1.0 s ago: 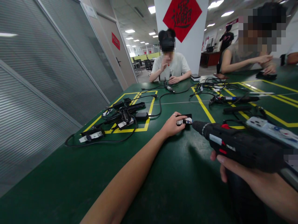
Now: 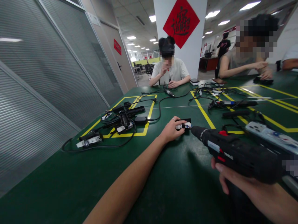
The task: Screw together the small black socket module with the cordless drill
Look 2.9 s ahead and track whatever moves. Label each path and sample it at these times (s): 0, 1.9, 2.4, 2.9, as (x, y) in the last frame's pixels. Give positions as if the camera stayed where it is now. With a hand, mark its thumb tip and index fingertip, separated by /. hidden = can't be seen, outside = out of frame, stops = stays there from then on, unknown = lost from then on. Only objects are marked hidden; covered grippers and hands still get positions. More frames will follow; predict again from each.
right hand: (215, 162)/(220, 178) (217, 158)/(226, 182) (214, 160)/(215, 167) (219, 165)/(221, 175)

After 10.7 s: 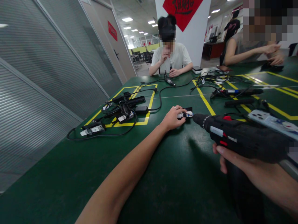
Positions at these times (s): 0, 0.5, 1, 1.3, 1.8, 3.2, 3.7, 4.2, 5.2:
black and red cordless drill: (239, 139) (238, 138) (239, 139) (237, 140) (241, 138) (248, 136) (246, 137) (246, 137) (243, 139)
right hand: (217, 144)/(225, 168) (218, 148)/(225, 167) (216, 154)/(215, 158) (217, 155)/(224, 174) (219, 165)/(220, 174) (231, 157)/(221, 157) (229, 157)/(227, 173) (228, 157)/(230, 174) (228, 152)/(223, 169)

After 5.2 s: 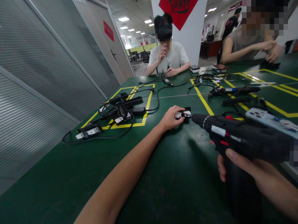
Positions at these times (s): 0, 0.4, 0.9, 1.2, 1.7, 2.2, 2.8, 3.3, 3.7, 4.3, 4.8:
black and red cordless drill: (241, 138) (237, 140) (238, 141) (239, 140) (243, 142) (248, 139) (248, 142) (245, 147) (244, 143) stops
right hand: (226, 153)/(221, 169) (220, 158)/(218, 174) (217, 157)/(213, 171) (220, 159)/(218, 173) (223, 158)/(217, 163) (227, 153)/(217, 155) (228, 152)/(231, 172) (225, 157)/(230, 175) (221, 155)/(228, 168) (229, 156)/(235, 176) (229, 154)/(236, 178)

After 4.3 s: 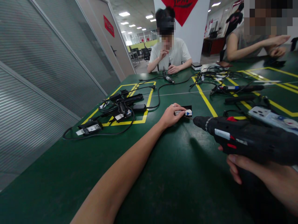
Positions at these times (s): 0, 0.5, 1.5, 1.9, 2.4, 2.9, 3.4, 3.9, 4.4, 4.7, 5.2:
black and red cordless drill: (246, 141) (245, 141) (245, 142) (241, 144) (238, 145) (240, 144) stops
right hand: (230, 154)/(235, 175) (230, 153)/(236, 177) (223, 149)/(231, 173) (222, 154)/(218, 160) (224, 157)/(217, 147) (225, 159)/(230, 176) (225, 158)/(230, 176) (224, 157)/(230, 177) (226, 158)/(232, 177) (225, 156)/(229, 172) (224, 156)/(230, 174)

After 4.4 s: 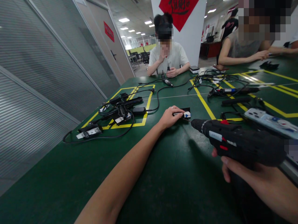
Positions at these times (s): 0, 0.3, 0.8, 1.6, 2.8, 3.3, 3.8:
right hand: (224, 158)/(231, 177) (223, 157)/(228, 172) (222, 156)/(228, 174) (223, 156)/(231, 178) (222, 155)/(223, 169) (222, 155)/(221, 164) (223, 157)/(231, 179)

